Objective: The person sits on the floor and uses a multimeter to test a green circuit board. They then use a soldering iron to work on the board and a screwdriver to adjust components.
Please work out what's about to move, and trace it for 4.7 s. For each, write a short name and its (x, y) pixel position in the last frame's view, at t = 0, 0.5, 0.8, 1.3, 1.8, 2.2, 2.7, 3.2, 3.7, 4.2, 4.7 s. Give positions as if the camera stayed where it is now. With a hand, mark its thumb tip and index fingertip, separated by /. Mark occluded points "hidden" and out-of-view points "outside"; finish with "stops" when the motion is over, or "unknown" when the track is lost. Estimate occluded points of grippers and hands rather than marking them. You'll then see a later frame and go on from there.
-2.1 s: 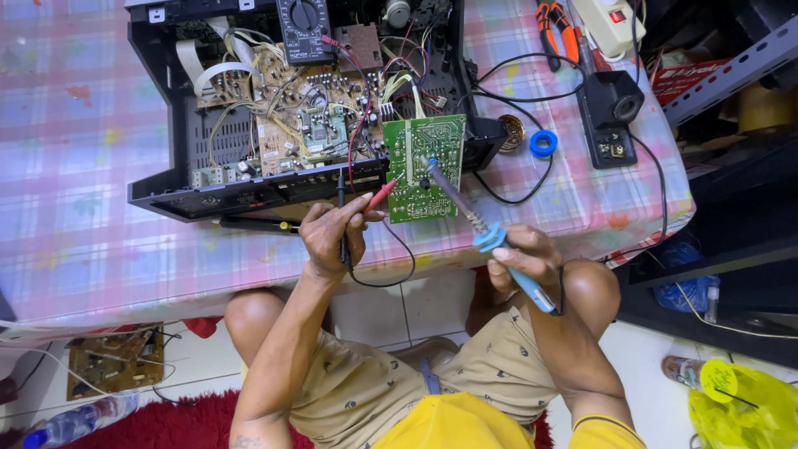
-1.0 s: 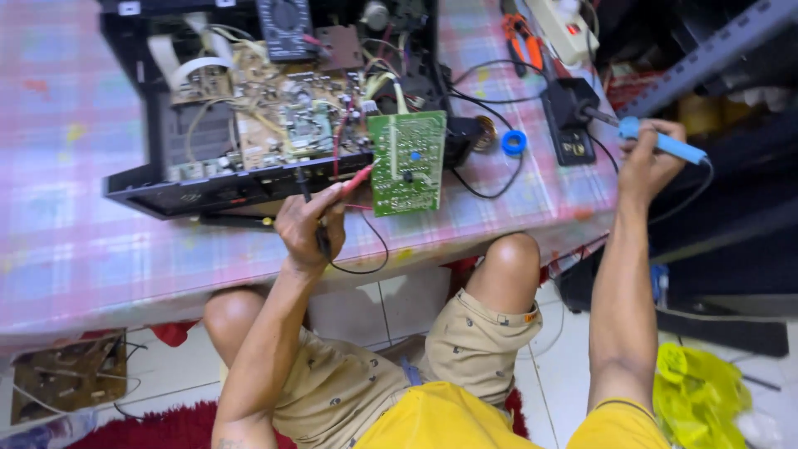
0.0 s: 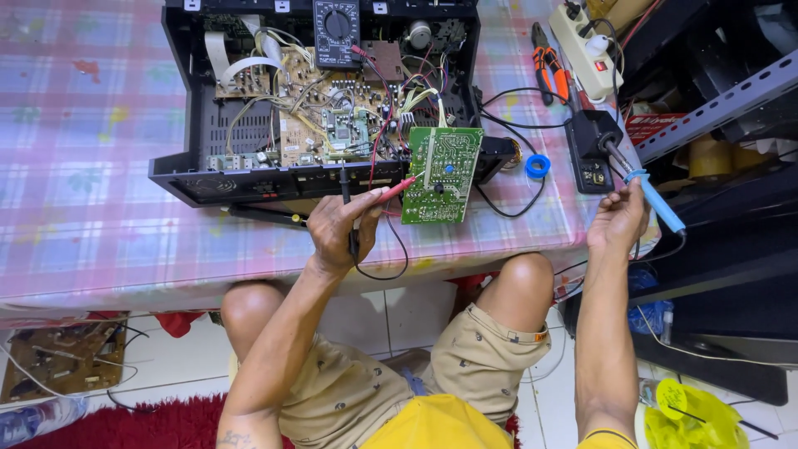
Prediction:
red multimeter probe: (393, 192) (413, 206) (415, 211) (429, 232) (441, 227) (439, 233) (441, 231) (435, 225) (439, 233) stops
black multimeter probe: (348, 208) (361, 213) (362, 215) (386, 223) (397, 228) (399, 233) (394, 233) (387, 226) (394, 226) (397, 235) (397, 233)
left hand: (378, 212)/(378, 196) (394, 222)/(398, 210) (394, 224)/(399, 218) (409, 234)/(418, 229) (417, 237)/(424, 230) (415, 241)/(426, 238) (410, 243)/(421, 237) (408, 235)/(417, 232) (414, 235)/(425, 232) (424, 241)/(427, 238) (417, 238)/(421, 234)
right hand: (637, 176)/(633, 189) (481, 208)/(482, 196) (443, 200)/(437, 199) (446, 225)/(437, 228) (459, 227)/(469, 230) (452, 230)/(452, 224) (475, 221)/(475, 231) (457, 222)/(454, 212) (460, 230)/(459, 227) (529, 215)/(518, 214) (438, 273)/(441, 268)

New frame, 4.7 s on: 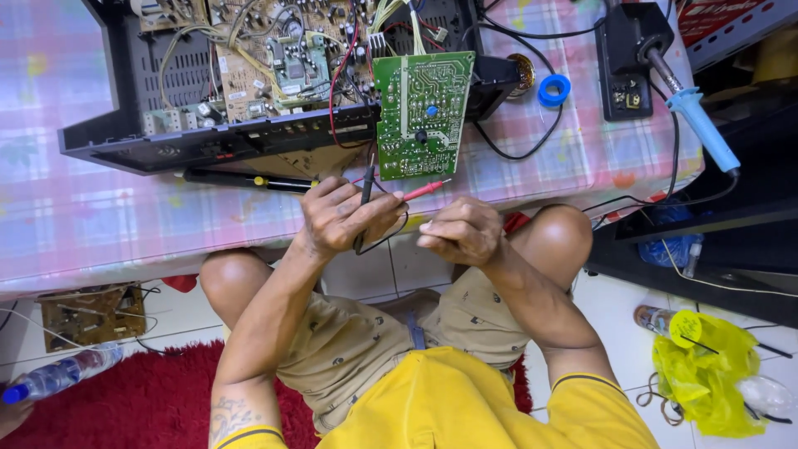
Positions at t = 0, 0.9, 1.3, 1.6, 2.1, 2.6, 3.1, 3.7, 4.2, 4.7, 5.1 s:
red multimeter probe: (423, 191) (483, 156) (516, 145) (545, 150) (506, 118) (503, 134) (500, 134) (508, 135) (501, 136) (487, 139) (472, 142)
black multimeter probe: (365, 200) (379, 201) (374, 182) (336, 191) (360, 196) (377, 160) (375, 161) (364, 164) (348, 163) (350, 176) (335, 161)
green circuit board: (421, 116) (421, 116) (421, 116) (421, 116) (421, 116) (421, 116) (421, 116) (421, 116) (418, 97) (420, 96) (410, 86)
left hand: (390, 205)/(396, 198) (401, 247)/(416, 203) (379, 217)/(399, 188) (341, 231)/(376, 199) (371, 200)/(388, 154) (384, 176)/(381, 146) (386, 174)/(384, 145) (371, 172)/(370, 144) (353, 176)/(355, 143) (358, 189)/(367, 156) (340, 174)/(343, 140)
right hand: (421, 240)/(425, 232) (466, 170)/(469, 153) (494, 151)/(509, 131) (530, 166)/(530, 139) (490, 121)/(498, 101) (486, 127)/(485, 123) (484, 127)/(480, 124) (500, 130)/(495, 126) (494, 132)/(489, 124) (453, 158)/(482, 123) (411, 171)/(468, 133)

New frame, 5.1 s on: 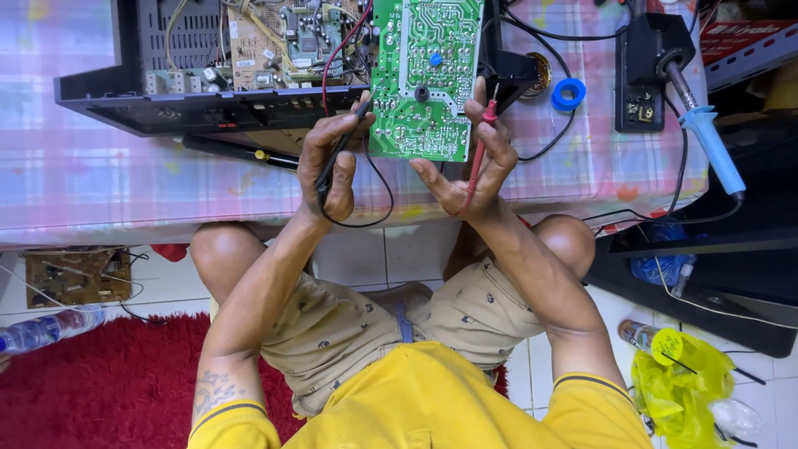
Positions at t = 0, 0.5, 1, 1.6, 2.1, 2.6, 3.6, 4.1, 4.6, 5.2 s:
red multimeter probe: (483, 140) (490, 140) (490, 127) (487, 125) (487, 127) (483, 130) (490, 127) (489, 101) (508, 124) (491, 160)
black multimeter probe: (340, 143) (342, 130) (350, 137) (358, 131) (359, 136) (361, 138) (359, 138) (354, 134) (355, 142) (362, 209)
green circuit board: (425, 75) (430, 83) (435, 86) (436, 90) (433, 89) (432, 92) (433, 92) (429, 80) (437, 89) (437, 89)
left hand: (345, 158)/(351, 123) (393, 169)/(355, 109) (392, 161)/(365, 112) (394, 161)/(372, 113) (403, 167)/(375, 114) (404, 167)/(378, 118) (406, 168)/(375, 115) (397, 169)/(368, 108) (402, 170)/(371, 112) (400, 203)/(375, 206)
right hand: (417, 162)/(479, 129) (420, 164)/(497, 125) (418, 170)/(492, 108) (417, 170)/(493, 105) (417, 170)/(492, 107) (416, 168)/(489, 110) (420, 172)/(495, 109) (423, 162)/(492, 74) (430, 189)/(510, 98) (496, 168)/(497, 152)

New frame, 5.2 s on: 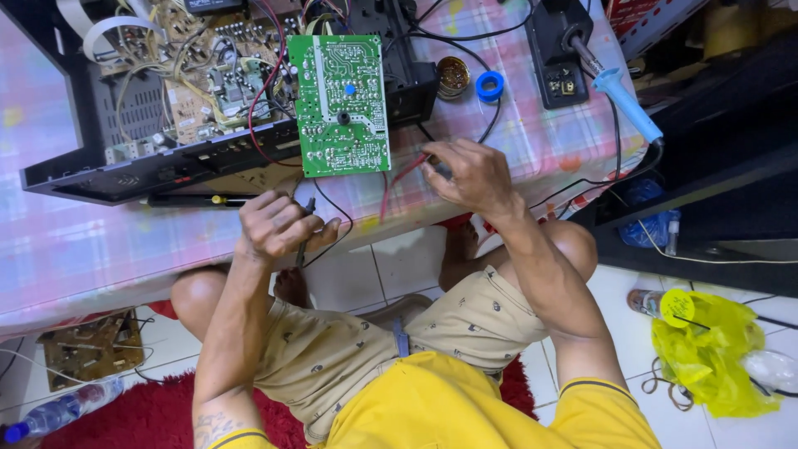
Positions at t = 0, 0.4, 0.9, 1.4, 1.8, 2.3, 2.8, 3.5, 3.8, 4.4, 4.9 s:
blue soldering iron: (608, 82) (608, 82) (608, 82) (608, 82) (608, 82) (608, 82) (621, 78) (512, 96) (471, 150) (463, 153) (460, 163)
black multimeter probe: (304, 228) (341, 223) (327, 200) (321, 206) (341, 213) stops
black and yellow desoldering pump: (207, 200) (207, 200) (207, 200) (207, 200) (207, 200) (180, 210) (177, 262) (187, 204) (197, 205) (227, 245) (240, 243)
left hand: (335, 215)/(316, 223) (351, 204)/(364, 184) (334, 210)/(337, 183) (312, 193)/(323, 179) (292, 198)/(314, 177) (218, 223)/(215, 193) (186, 259)/(174, 250) (228, 248)/(165, 166) (214, 241)/(223, 182) (209, 283)/(265, 274) (204, 270)/(270, 263)
right hand: (428, 166)/(424, 152) (408, 162)/(401, 145) (462, 121)/(464, 111) (492, 107)/(500, 101) (479, 113)/(487, 101) (602, 78)/(589, 83) (656, 91)/(643, 74) (549, 114)/(545, 79) (489, 141)/(481, 132) (480, 151)/(473, 142) (466, 167)/(471, 155)

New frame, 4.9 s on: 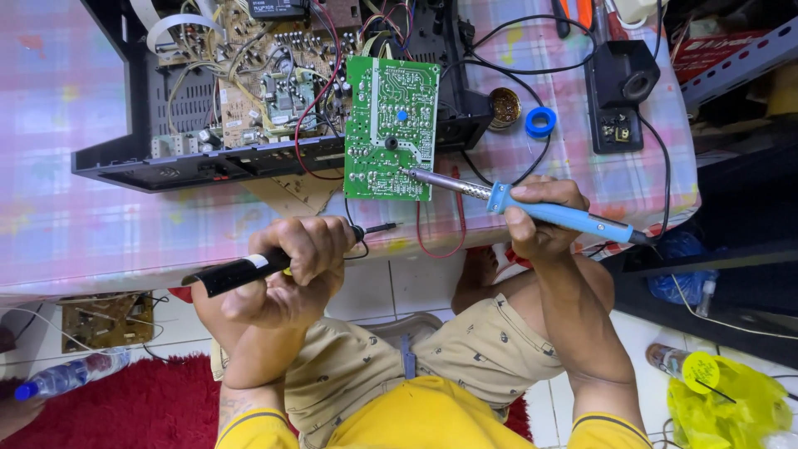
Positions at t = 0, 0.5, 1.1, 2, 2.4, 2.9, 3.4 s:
blue soldering iron: (501, 198) (500, 188) (506, 182) (501, 191) (501, 198) (516, 195) (435, 276)
black and yellow desoldering pump: (274, 261) (279, 235) (300, 163) (285, 231) (325, 284) (355, 290) (385, 308)
left hand: (238, 290)/(300, 284) (242, 259)/(297, 232) (282, 171)/(321, 155) (277, 253)/(301, 213) (332, 318)/(354, 316) (388, 346)/(383, 319) (438, 306)/(430, 265)
right hand: (509, 206)/(516, 193) (516, 190)/(522, 182) (520, 183)/(525, 174) (504, 201)/(517, 185) (504, 201)/(511, 216) (528, 203)/(527, 210) (439, 311)/(457, 297)

